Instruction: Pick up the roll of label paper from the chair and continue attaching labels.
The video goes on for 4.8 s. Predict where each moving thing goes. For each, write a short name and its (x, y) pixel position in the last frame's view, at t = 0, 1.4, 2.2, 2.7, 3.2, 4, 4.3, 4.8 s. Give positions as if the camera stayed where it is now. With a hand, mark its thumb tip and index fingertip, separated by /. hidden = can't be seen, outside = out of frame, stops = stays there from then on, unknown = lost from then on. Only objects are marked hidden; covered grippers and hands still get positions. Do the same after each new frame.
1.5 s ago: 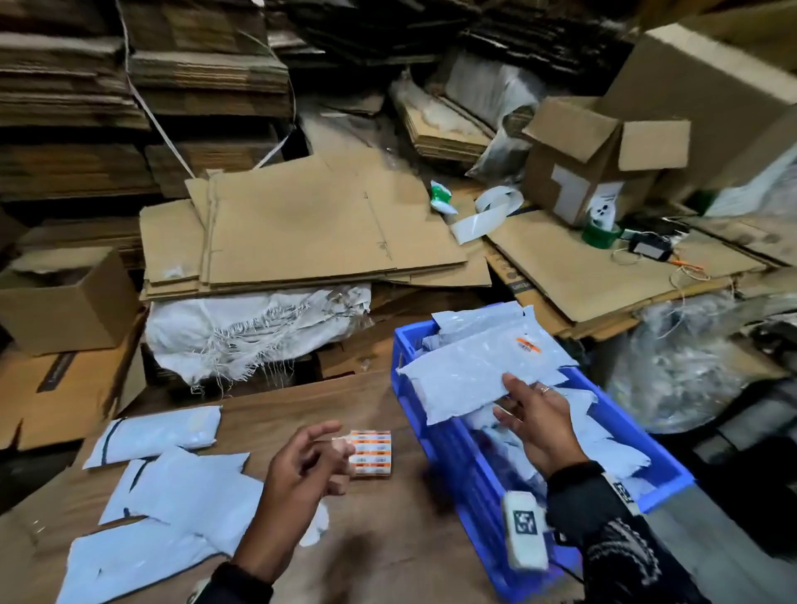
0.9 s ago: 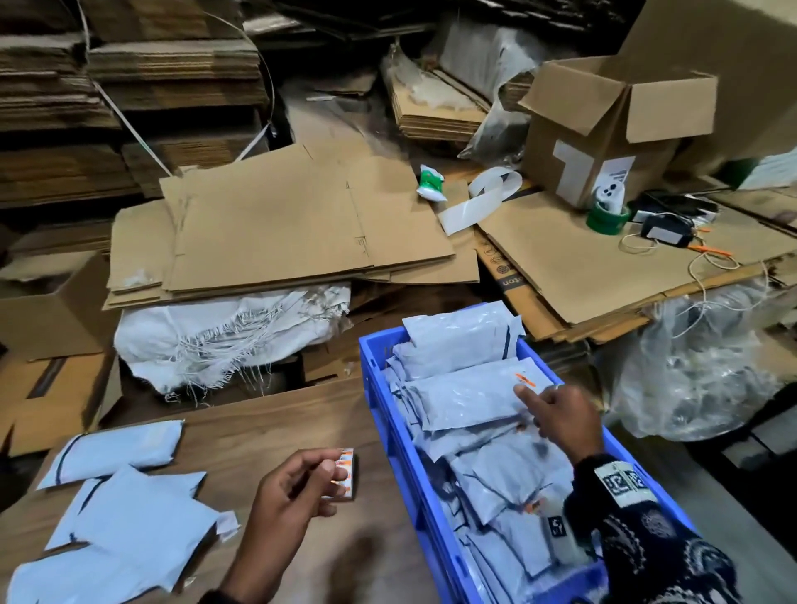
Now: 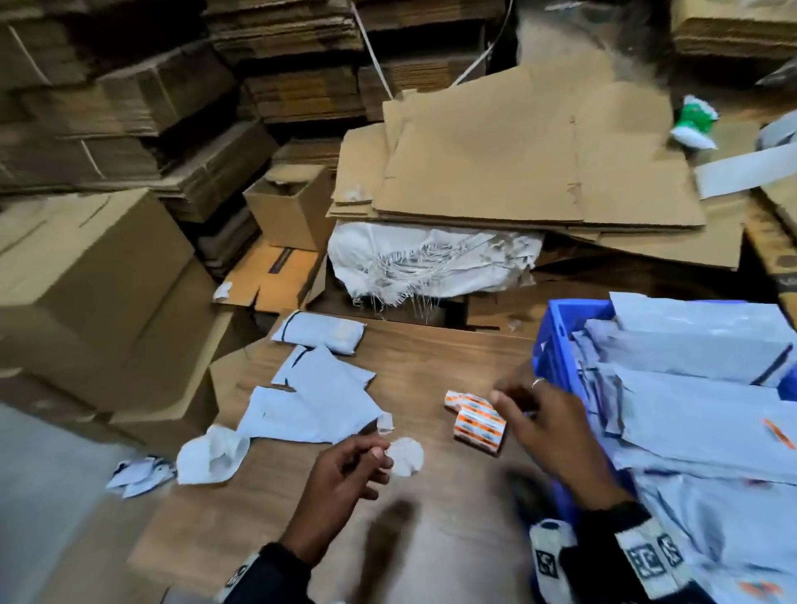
white poly mailer with black stripe: (334, 392) (399, 483) (406, 513) (417, 520) stops
roll of orange and white labels: (477, 421) (477, 421) (477, 421) (477, 431) (468, 444) (469, 438) stops
left hand: (379, 450)/(388, 446) (344, 464)/(348, 451) (342, 502)/(364, 498) (426, 447)/(424, 416) (447, 458)/(452, 461) (457, 474)/(465, 455) (457, 476)/(465, 455) (455, 470)/(462, 449)
right hand: (493, 396)/(494, 400) (439, 521)/(438, 508) (496, 470)/(511, 461) (493, 444)/(492, 447) (490, 445)/(497, 445) (464, 478)/(469, 475) (467, 481)/(473, 477) (483, 474)/(480, 480)

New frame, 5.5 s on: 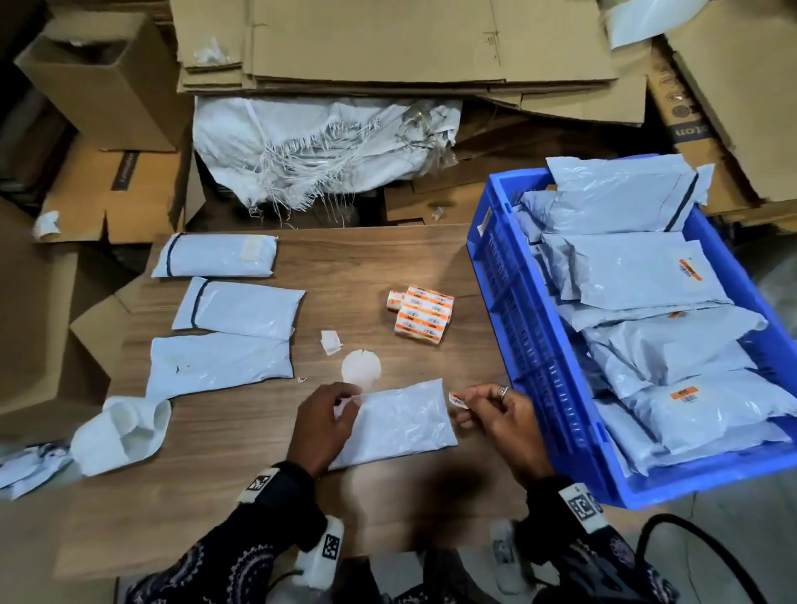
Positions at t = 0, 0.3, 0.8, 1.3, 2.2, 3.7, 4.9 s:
white poly mailer with black stripe: (389, 423) (371, 423) (372, 424) (373, 425) (500, 349) (675, 339) (675, 339)
white poly mailer: (219, 362) (219, 362) (219, 362) (219, 362) (219, 362) (219, 362) (276, 419)
left hand: (357, 398)/(359, 392) (348, 448)/(357, 429) (339, 465)/(352, 448) (334, 456)/(347, 442) (435, 346)/(424, 309) (317, 344)/(318, 330) (324, 439)/(326, 411)
right hand: (467, 395)/(463, 399) (388, 417)/(390, 404) (386, 415)/(390, 397) (397, 406)/(394, 398) (579, 334)/(582, 316) (515, 284)/(533, 263) (432, 344)/(432, 349)

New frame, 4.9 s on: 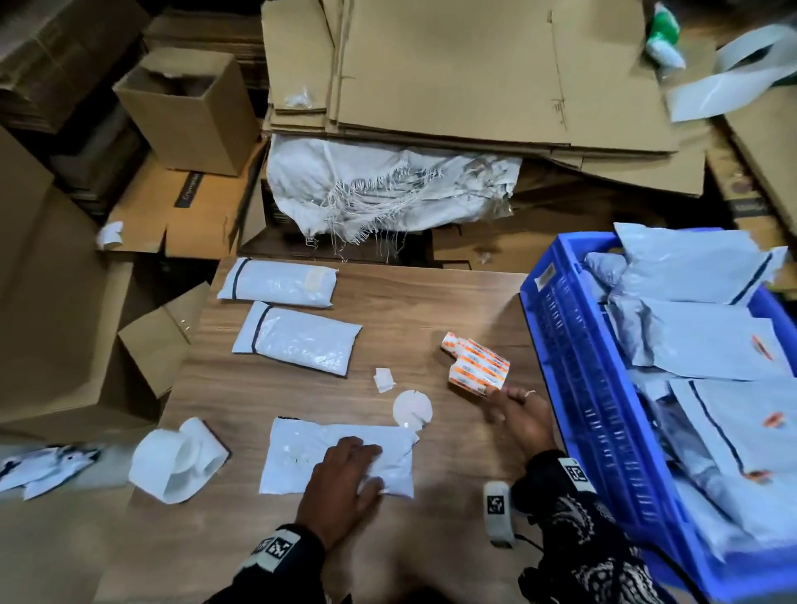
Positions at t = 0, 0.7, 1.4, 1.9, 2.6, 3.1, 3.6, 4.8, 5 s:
white poly mailer: (336, 457) (336, 463) (336, 463) (336, 463) (341, 460) (325, 456) (324, 457) (460, 387) (645, 401)
roll of orange and white labels: (476, 366) (479, 393) (482, 383) (478, 389) (476, 355) stops
left hand: (382, 482)/(381, 452) (477, 423)/(474, 419) (475, 430)/(483, 424) (458, 432)/(470, 413) (309, 474)/(312, 469) (303, 487)/(312, 471) (305, 488)/(310, 468) (399, 384)/(401, 337) (576, 399)/(608, 347)
right hand: (490, 393)/(489, 398) (507, 416)/(521, 394) (487, 423)/(485, 412) (505, 401)/(499, 407) (391, 440)/(394, 449) (341, 453)/(349, 433) (337, 451)/(362, 431) (549, 378)/(554, 360) (761, 385)/(762, 368)

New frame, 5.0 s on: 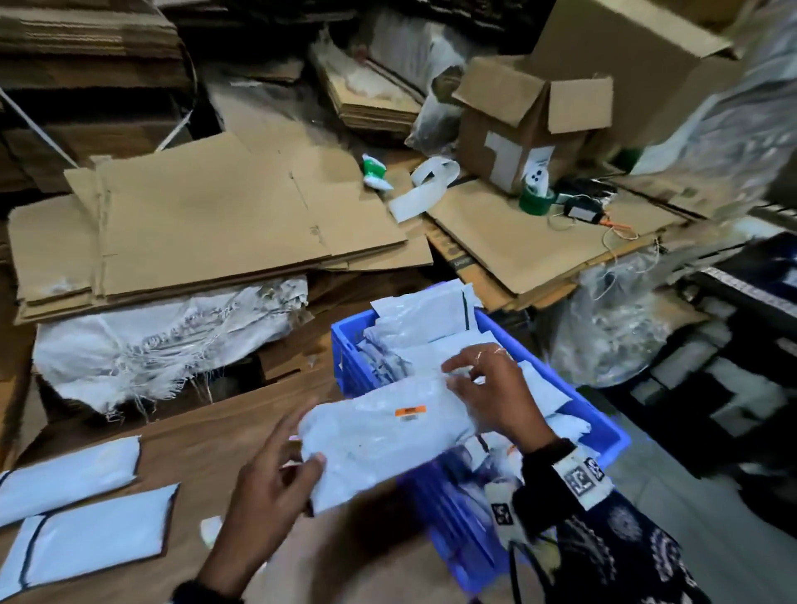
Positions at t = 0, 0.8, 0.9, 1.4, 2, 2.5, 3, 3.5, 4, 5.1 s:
white poly mailer: (386, 433) (523, 471) (525, 468) (539, 462) stops
white poly mailer with black stripe: (87, 538) (87, 538) (87, 538) (87, 538) (74, 540) (86, 557) outside outside stops
roll of orange and white labels: (305, 456) (305, 456) (305, 456) (305, 456) (305, 456) (305, 456) (305, 456) (302, 455) (306, 476) (306, 477)
left hand: (324, 459)/(323, 406) (503, 514)/(494, 492) (507, 498)/(500, 484) (301, 514)/(299, 502) outside outside outside/(188, 588) (263, 512)/(260, 490) (292, 498)/(293, 500) (300, 510)/(315, 504)
right hand: (455, 384)/(446, 373) (534, 458)/(537, 424) (537, 457)/(541, 426) (374, 457)/(380, 441) (111, 566)/(121, 519) (115, 593)/(124, 513) outside/(258, 543) (326, 471)/(325, 471) (333, 466)/(335, 468) (318, 502)/(321, 498)

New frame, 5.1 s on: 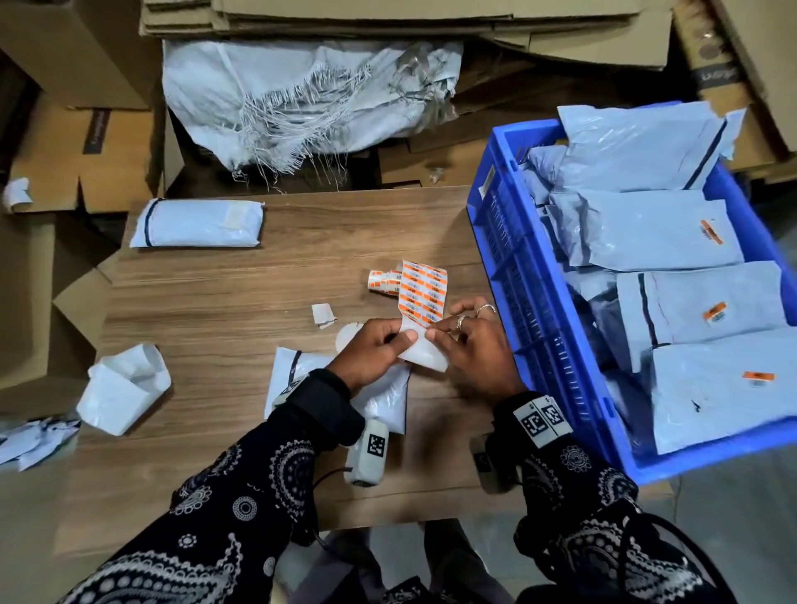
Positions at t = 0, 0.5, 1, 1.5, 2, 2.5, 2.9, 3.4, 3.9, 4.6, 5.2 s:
white poly mailer with black stripe: (349, 390) (349, 390) (349, 390) (349, 390) (333, 387) (337, 389) (344, 392) (333, 365) (675, 297) (668, 318) (668, 318)
roll of orange and white labels: (420, 301) (419, 305) (422, 305) (399, 294) (412, 278) stops
left hand: (411, 332)/(425, 331) (413, 336)/(425, 335) (408, 333)/(421, 331) (343, 338)/(346, 330) (319, 388)/(327, 381) (317, 397)/(327, 388) (294, 392)/(307, 373) (285, 365)/(277, 326) (608, 300)/(607, 270) (545, 303)/(549, 282) (270, 304)/(274, 293)
right hand: (431, 332)/(433, 329) (427, 347)/(430, 336) (449, 323)/(443, 332) (403, 360)/(395, 359) (352, 388)/(363, 374) (352, 387)/(372, 371) (375, 389)/(392, 367) (403, 349)/(400, 326) (736, 292)/(781, 292) (651, 274)/(681, 246) (413, 311)/(414, 309)

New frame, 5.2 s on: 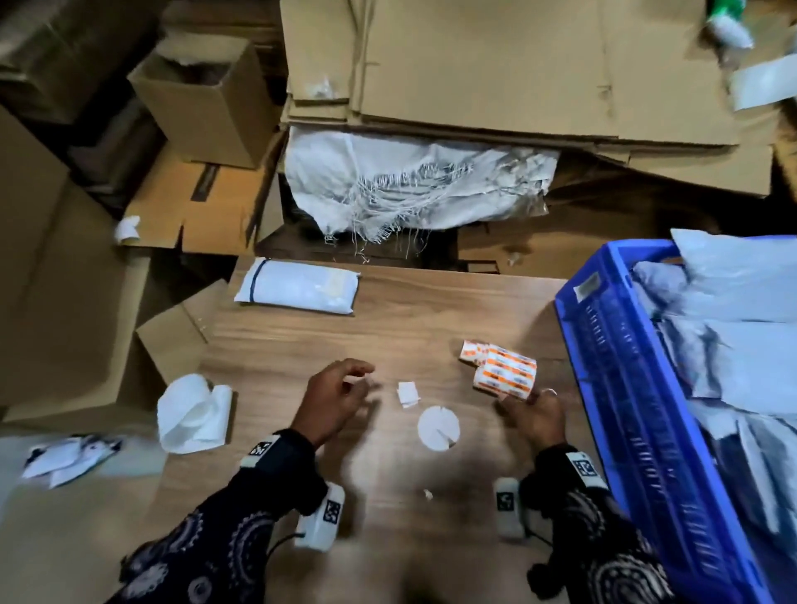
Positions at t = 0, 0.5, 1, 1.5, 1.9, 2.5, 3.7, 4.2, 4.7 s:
white poly mailer with stripe and patch: (298, 286) (298, 286) (307, 313) (398, 452) (439, 484) (447, 486) (447, 486) (437, 484) (433, 482)
roll of orange and white labels: (502, 370) (502, 382) (505, 384) (506, 385) (516, 406) (524, 414) (519, 402) stops
left hand: (368, 382)/(373, 371) (377, 325)/(382, 301) (314, 333)/(317, 309) (405, 481)/(416, 452) (490, 499)/(468, 452) (500, 429)/(503, 420) (442, 403)/(438, 373) (463, 499)/(474, 477) (449, 525)/(478, 489)
right hand: (500, 404)/(502, 402) (514, 408)/(513, 408) (524, 406)/(521, 412) (520, 416)/(521, 404) (537, 415)/(549, 404) (527, 419)/(521, 411) (545, 413)/(539, 412) (501, 497)/(493, 491) (503, 517)/(488, 505)

